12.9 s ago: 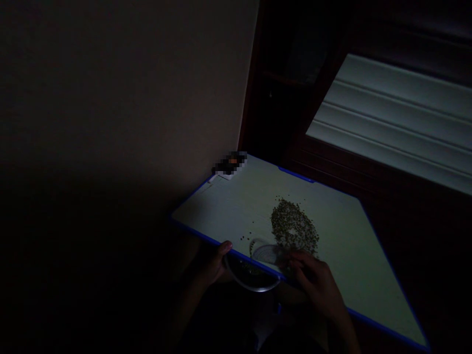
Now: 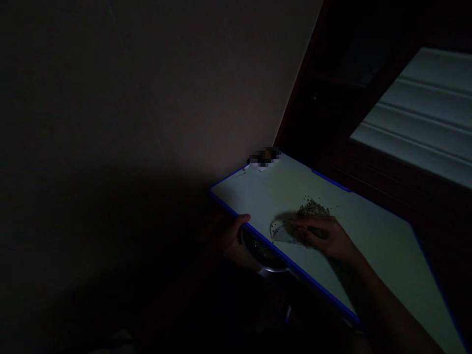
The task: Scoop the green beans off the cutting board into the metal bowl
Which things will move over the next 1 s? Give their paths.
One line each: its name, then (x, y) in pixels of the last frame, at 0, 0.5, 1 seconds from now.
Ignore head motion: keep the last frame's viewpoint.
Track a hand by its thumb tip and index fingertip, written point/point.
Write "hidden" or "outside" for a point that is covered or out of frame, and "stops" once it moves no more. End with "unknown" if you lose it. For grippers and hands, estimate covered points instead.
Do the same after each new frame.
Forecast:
clear plastic scoop: (285, 232) (285, 234) (294, 242)
right hand: (300, 232)/(290, 225) (301, 233)/(294, 229) (306, 232)/(298, 230)

